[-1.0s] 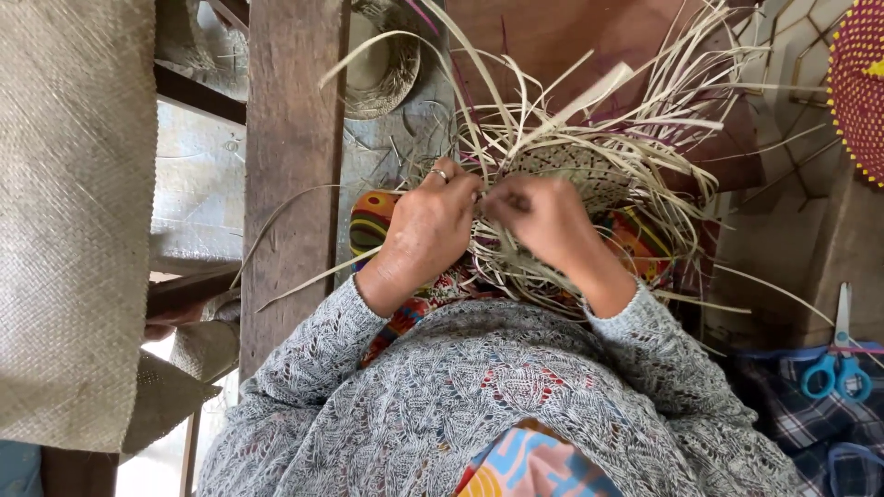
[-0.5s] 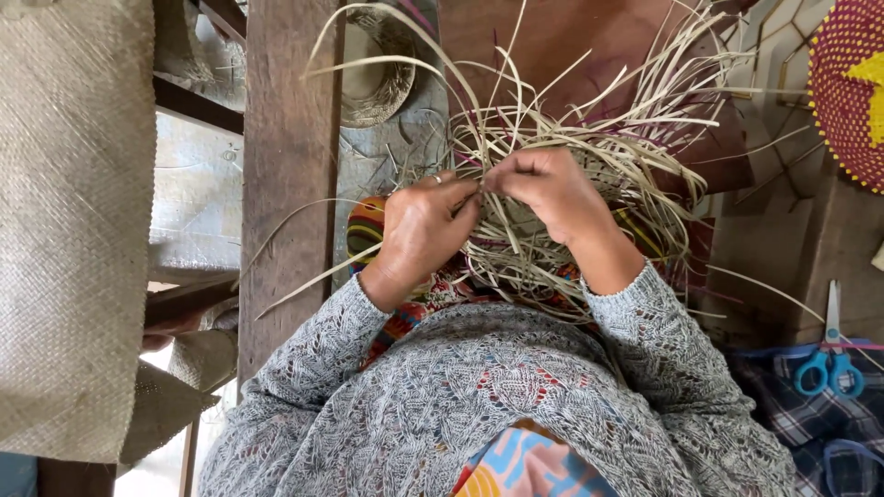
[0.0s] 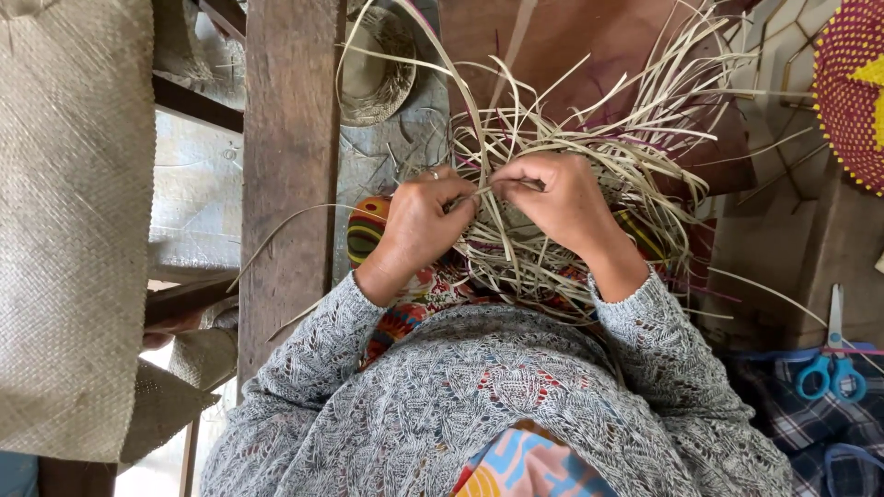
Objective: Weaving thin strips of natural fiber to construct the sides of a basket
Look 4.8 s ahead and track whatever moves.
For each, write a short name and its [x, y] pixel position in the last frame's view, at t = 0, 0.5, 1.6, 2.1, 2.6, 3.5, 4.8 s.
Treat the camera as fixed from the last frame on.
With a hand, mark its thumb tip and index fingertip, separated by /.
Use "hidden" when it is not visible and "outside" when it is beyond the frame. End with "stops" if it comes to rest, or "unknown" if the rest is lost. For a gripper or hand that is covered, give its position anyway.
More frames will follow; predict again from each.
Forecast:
left hand: [475, 203]/[480, 198] [474, 197]/[479, 195] [474, 192]/[471, 182] [467, 182]/[462, 178] [459, 188]/[458, 187] [457, 174]/[460, 166] [465, 181]/[460, 175]
right hand: [496, 188]/[491, 186] [514, 181]/[513, 180] [478, 181]/[476, 184] [468, 168]/[469, 169] [465, 166]/[471, 166] [491, 166]/[486, 156] [489, 162]/[502, 166]

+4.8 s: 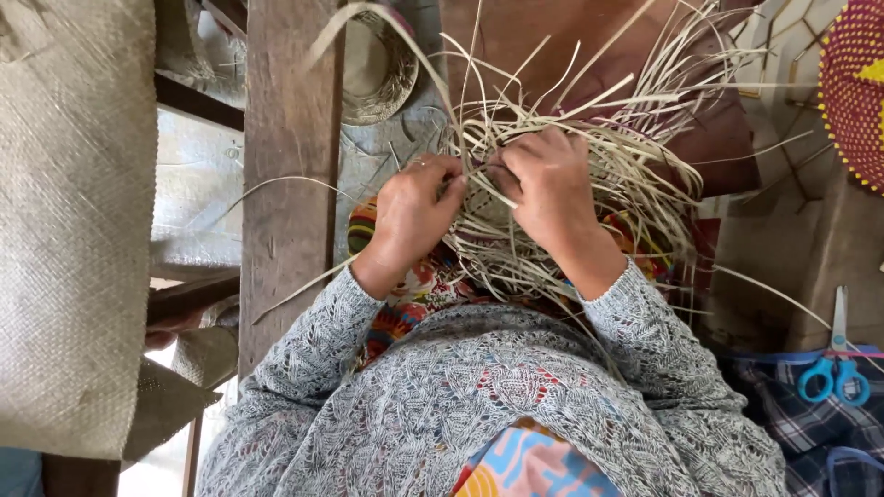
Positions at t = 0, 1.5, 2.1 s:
left hand: [466, 181]/[460, 175] [478, 193]/[471, 178] [480, 190]/[478, 189]
right hand: [490, 162]/[503, 166] [482, 159]/[487, 157] [495, 204]/[492, 208]

